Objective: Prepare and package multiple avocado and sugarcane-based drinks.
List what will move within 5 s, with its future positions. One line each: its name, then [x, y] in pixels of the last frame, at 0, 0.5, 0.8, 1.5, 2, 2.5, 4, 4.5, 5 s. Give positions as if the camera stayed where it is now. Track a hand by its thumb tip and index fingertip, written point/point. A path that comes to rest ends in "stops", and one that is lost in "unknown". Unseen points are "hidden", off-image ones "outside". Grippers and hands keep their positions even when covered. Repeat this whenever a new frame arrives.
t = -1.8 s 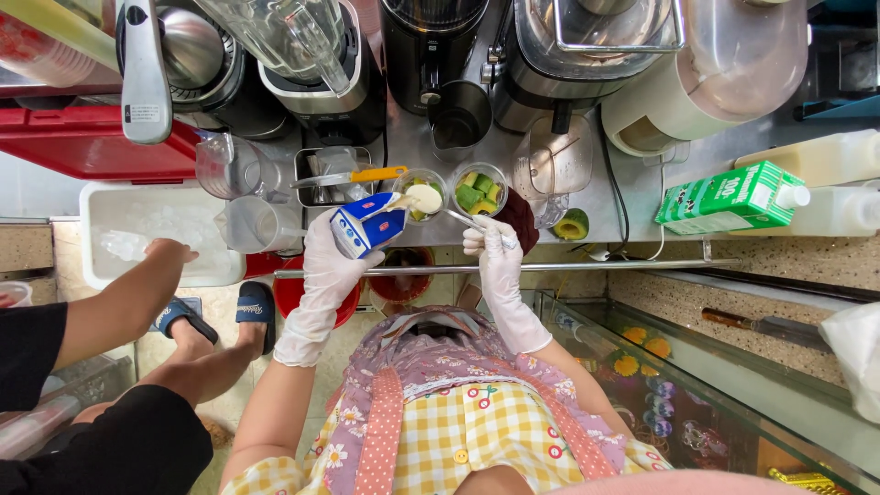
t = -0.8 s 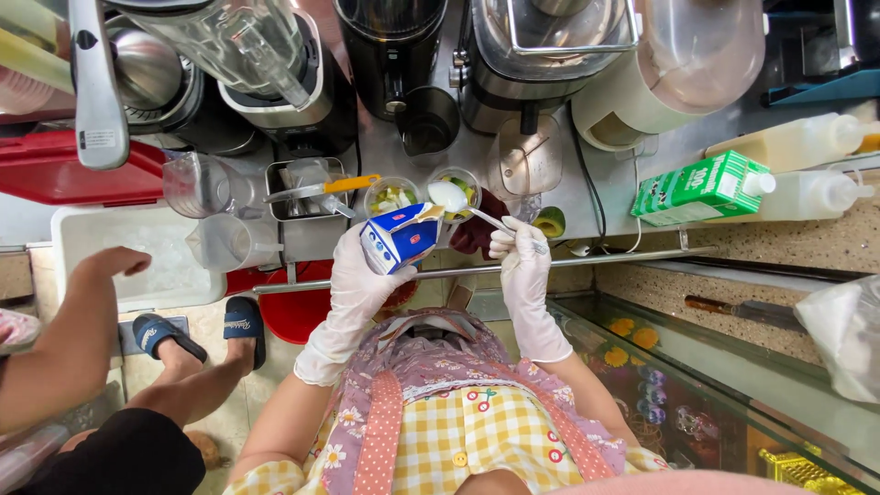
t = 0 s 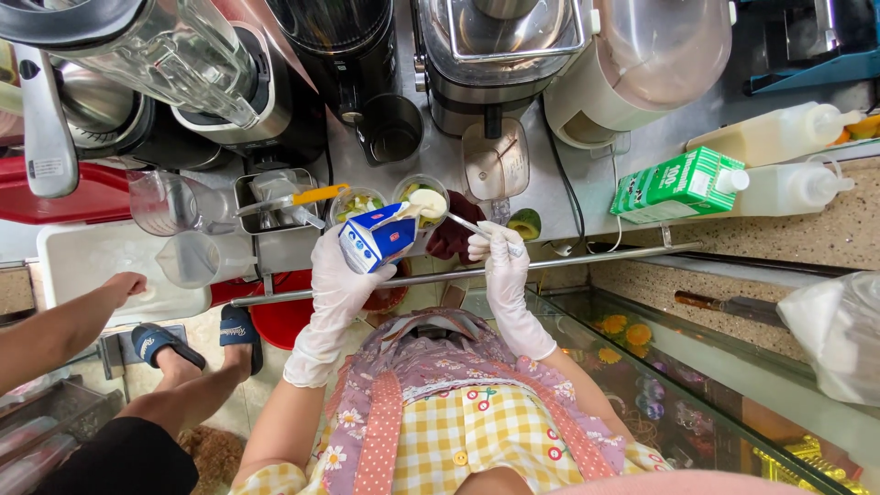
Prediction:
blue and white carton: [378, 237] [373, 237] [378, 233] [373, 238] [393, 225] [604, 147] [587, 128] [606, 137] [569, 153]
metal spoon: [459, 220] [459, 219] [459, 216] [458, 216] [455, 226] hidden outside [798, 86] [601, 172]
squeeze bottle of cream-colored liquid: [765, 136] [765, 136] [765, 136] [765, 136] [765, 136] [765, 136] [765, 136] outside [502, 221]
left hand: [395, 270]/[354, 226] [389, 269]/[345, 226] [391, 270]/[343, 224] [389, 272]/[344, 224] [407, 265]/[376, 196] [595, 183]/[591, 117] [572, 146]/[581, 80] [617, 161]/[644, 51] [499, 300]/[521, 187]
right hand: [498, 234]/[485, 227] [489, 236]/[480, 224] [501, 228]/[486, 221] [479, 229]/[475, 215] [449, 237]/[450, 210] [473, 249]/[480, 208] [851, 39]/[852, 50] outside [676, 107]/[629, 129]

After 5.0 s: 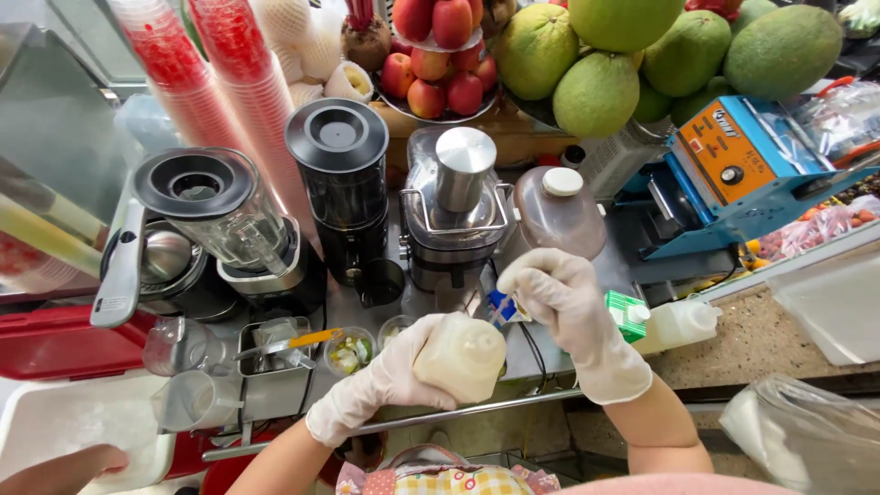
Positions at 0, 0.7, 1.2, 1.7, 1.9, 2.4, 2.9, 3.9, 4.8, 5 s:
metal spoon: [502, 304] [442, 350] [422, 348] [419, 351] [436, 348] [441, 352] [438, 349] [426, 357] stops
squeeze bottle of cream-colored liquid: [459, 357] [319, 335] [299, 329] [306, 332] [318, 342] [323, 336] [315, 342] [351, 343] [345, 347] [343, 349]
left hand: [455, 414]/[464, 324] [314, 363]/[283, 318] [285, 343]/[265, 305] [288, 343]/[289, 300] [308, 351]/[317, 313] [324, 339]/[332, 312] [312, 347]/[322, 323] [351, 376]/[328, 331] [343, 372]/[328, 333] [342, 374]/[327, 334]
right hand: [531, 266]/[514, 279] [456, 363]/[470, 338] [431, 365]/[427, 348] [434, 369]/[430, 353] [475, 354]/[458, 347] [479, 359]/[461, 350] [478, 357]/[461, 348] [447, 382]/[443, 365] [436, 385]/[430, 369] [436, 385]/[431, 370]

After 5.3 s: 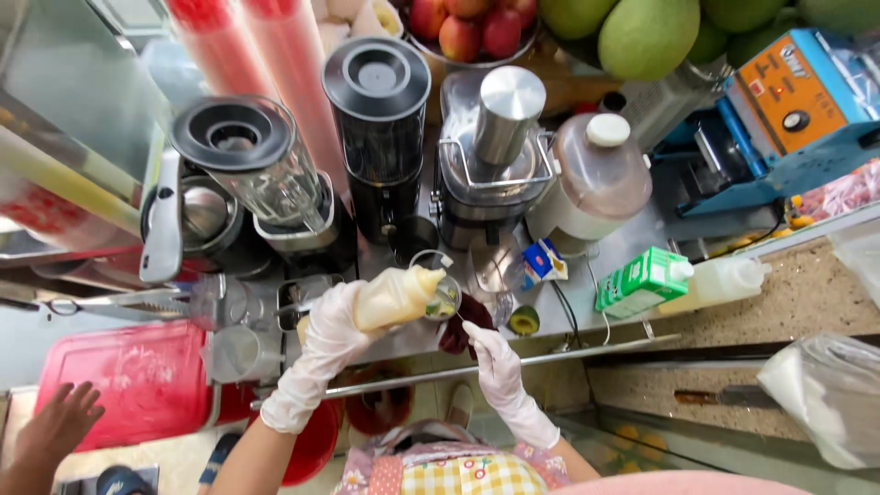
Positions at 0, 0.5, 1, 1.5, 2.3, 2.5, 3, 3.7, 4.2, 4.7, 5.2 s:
metal spoon: [458, 316] [462, 311] [464, 313] [462, 312] [465, 315] [465, 316] [474, 310] [429, 320] [430, 316] [435, 319] [417, 326]
squeeze bottle of cream-colored liquid: [381, 302] [383, 302] [382, 304] [383, 304] [380, 308] [380, 308] [356, 315] [303, 329] [306, 326] [314, 330] [336, 330]
left hand: [393, 328]/[371, 294] [385, 329]/[371, 293] [379, 331]/[370, 290] [381, 334]/[369, 292] [375, 331]/[370, 293] [377, 333]/[371, 292] [358, 330]/[350, 298] [306, 326]/[316, 297] [306, 335]/[316, 310] [300, 339]/[306, 313] [349, 356]/[319, 317]
right hand: [475, 346]/[469, 330] [480, 341]/[476, 324] [485, 340]/[481, 324] [480, 341]/[475, 323] [488, 338]/[482, 322] [487, 339]/[481, 323] [515, 317]/[497, 310] [467, 321]/[450, 317] [468, 319]/[450, 314] [471, 319]/[453, 315] [440, 352]/[436, 339]

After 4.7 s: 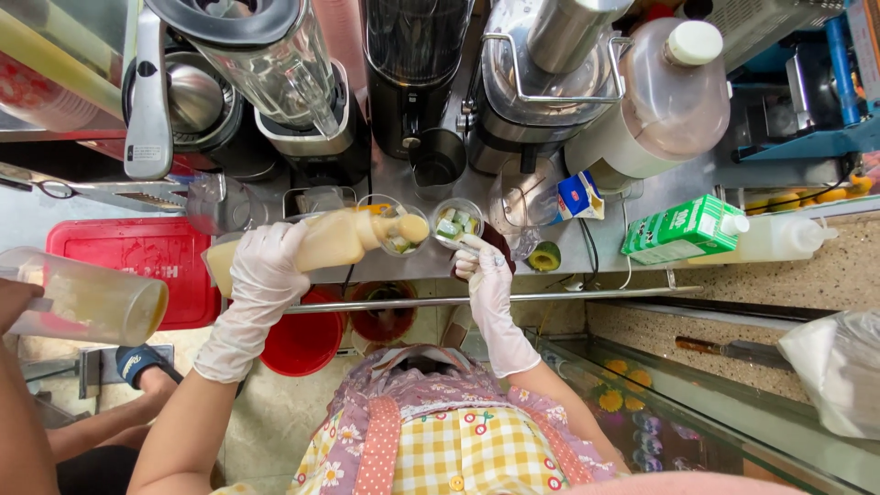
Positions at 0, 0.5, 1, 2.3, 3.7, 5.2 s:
metal spoon: [445, 241] [428, 251] [421, 253] [424, 259] [424, 251] [411, 279]
squeeze bottle of cream-colored liquid: [314, 245] [338, 248] [345, 245] [338, 259] [319, 271] [792, 163]
left hand: [298, 253]/[305, 226] [353, 277]/[319, 232] [371, 275]/[333, 225] [374, 285]/[346, 236] [346, 302]/[301, 263] [751, 168]/[740, 149]
right hand: [485, 245]/[465, 238] [452, 281]/[448, 266] [444, 281]/[436, 266] [444, 288]/[438, 273] [445, 281]/[441, 266] [487, 299]/[475, 305]

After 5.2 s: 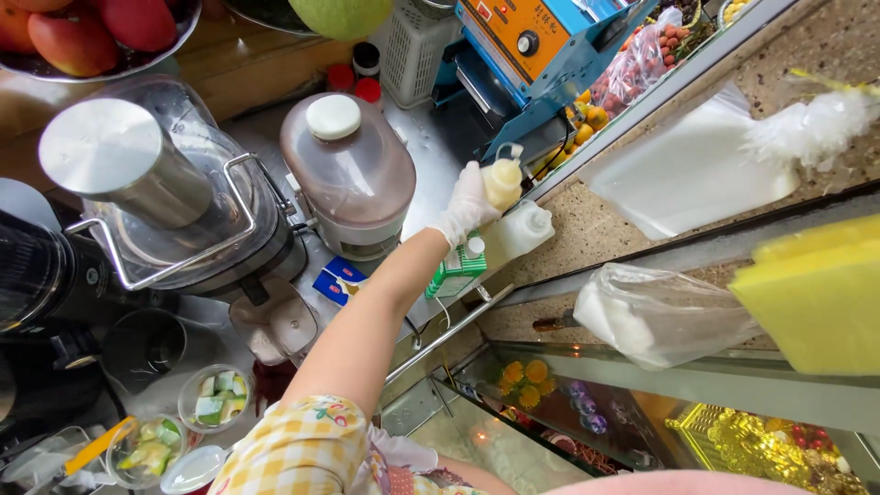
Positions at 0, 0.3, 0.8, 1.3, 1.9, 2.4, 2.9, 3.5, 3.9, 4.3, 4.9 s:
metal spoon: [220, 461] [244, 431] [272, 414] [259, 405] [243, 395] [228, 400] [213, 443] [185, 472] [239, 412] [255, 407] [145, 443]
squeeze bottle of cream-colored liquid: [500, 186] [511, 198] [486, 226] [460, 255] stops
left hand: [497, 185]/[484, 169] [509, 230]/[502, 151] [525, 204]/[540, 176] [529, 233]/[540, 182] [434, 372]/[426, 320] [327, 463]/[297, 425] outside/[225, 492] outside outside outside outside
right hand: [326, 426]/[321, 436] [372, 435]/[365, 443] [429, 490]/[421, 494] unknown

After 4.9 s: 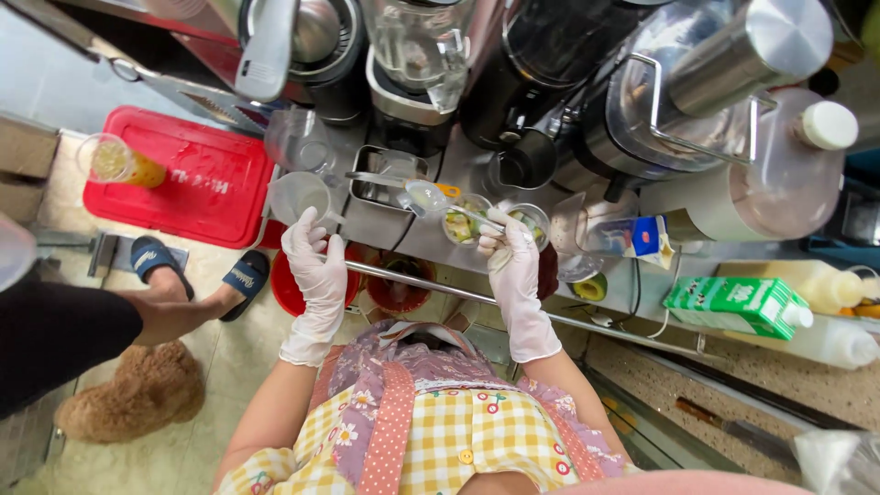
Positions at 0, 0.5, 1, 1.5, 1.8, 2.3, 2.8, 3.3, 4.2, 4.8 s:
metal spoon: [463, 212] [443, 194] [472, 189] [478, 197] [494, 249] [512, 252] [496, 258] [508, 257] [511, 262] [518, 260]
left hand: [335, 237]/[310, 210] [317, 224]/[296, 206] [402, 181]/[404, 145] [404, 212]/[398, 185] [418, 230]/[413, 196] [447, 244]/[441, 205] [433, 254]/[419, 217] [443, 252]/[421, 196] [439, 227]/[426, 184] [439, 233]/[429, 192]
right hand: [514, 222]/[493, 213] [491, 208]/[473, 200] [523, 206]/[507, 194] [533, 222]/[517, 206] [515, 279]/[512, 262] [539, 289]/[537, 271] [530, 284]/[525, 266] [523, 284]/[519, 267] [530, 285]/[527, 267] [535, 284]/[535, 267]

